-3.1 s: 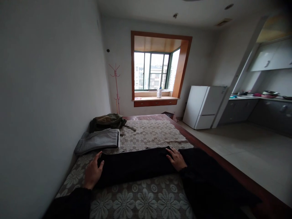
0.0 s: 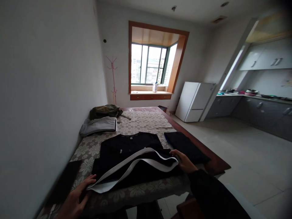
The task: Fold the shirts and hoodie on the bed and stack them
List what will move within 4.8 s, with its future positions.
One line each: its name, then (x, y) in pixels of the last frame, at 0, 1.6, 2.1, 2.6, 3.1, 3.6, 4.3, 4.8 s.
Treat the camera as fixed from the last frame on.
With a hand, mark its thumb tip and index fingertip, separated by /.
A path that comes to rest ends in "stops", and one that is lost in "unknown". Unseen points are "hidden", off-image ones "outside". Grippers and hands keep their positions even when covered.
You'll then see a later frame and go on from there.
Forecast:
black sleeveless shirt with red logo: (132, 159) (137, 191) (136, 188) (134, 173) (133, 169) (134, 169) (134, 170) (134, 172)
right hand: (174, 161)/(171, 157) (239, 207)/(231, 213) outside (163, 153)/(159, 153) (156, 136)/(157, 137) (158, 136)/(158, 136) (150, 144)/(154, 137) (148, 144)/(154, 138)

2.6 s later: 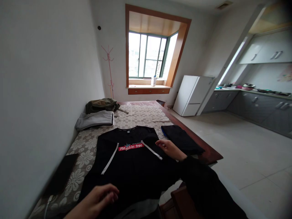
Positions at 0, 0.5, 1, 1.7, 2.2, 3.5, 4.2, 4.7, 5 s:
left hand: (112, 183)/(116, 183) (99, 136)/(97, 138) (97, 135)/(97, 137) (108, 143)/(104, 138) (116, 146)/(111, 139) (118, 151)/(117, 143) (123, 145)/(118, 138) (123, 139)/(118, 132) (124, 141)/(123, 135)
right hand: (160, 146)/(155, 145) (153, 129)/(154, 130) (155, 129)/(155, 130) (147, 138)/(151, 131) (145, 137)/(151, 131) (140, 145)/(139, 137) (139, 145)/(140, 137) (135, 138)/(138, 131) (135, 139)/(135, 132)

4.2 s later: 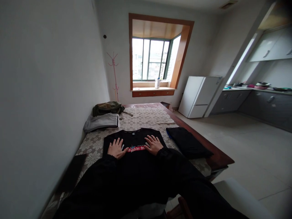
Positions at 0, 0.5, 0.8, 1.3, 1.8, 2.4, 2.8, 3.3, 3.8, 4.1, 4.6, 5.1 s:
left hand: (128, 147)/(123, 140) (128, 141)/(123, 135) (130, 143)/(128, 137) (132, 174)/(134, 161) (107, 193)/(108, 182) (98, 190)/(98, 180) (97, 187)/(96, 178) (95, 190)/(96, 182) (95, 190)/(96, 182) (95, 190)/(96, 182) (95, 190)/(96, 182) (105, 176)/(105, 168)
right hand: (144, 147)/(145, 139) (140, 140)/(143, 133) (140, 141)/(140, 134) (145, 174)/(143, 159) (178, 178)/(175, 170) (173, 173)/(170, 160) (180, 166)/(176, 160) (176, 160)/(171, 156) (178, 159)/(173, 159) (178, 159)/(174, 159) (164, 155)/(159, 145) (158, 159)/(157, 147)

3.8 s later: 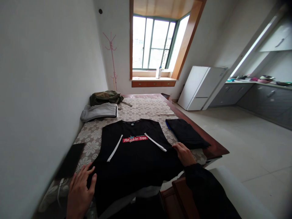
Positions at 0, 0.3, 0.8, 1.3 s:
left hand: (94, 177)/(95, 169) (94, 177)/(95, 169) (94, 177)/(95, 169) (103, 165)/(104, 157)
right hand: (176, 148)/(171, 148) (176, 148)/(172, 149) (163, 145)/(158, 135) (156, 148)/(156, 137)

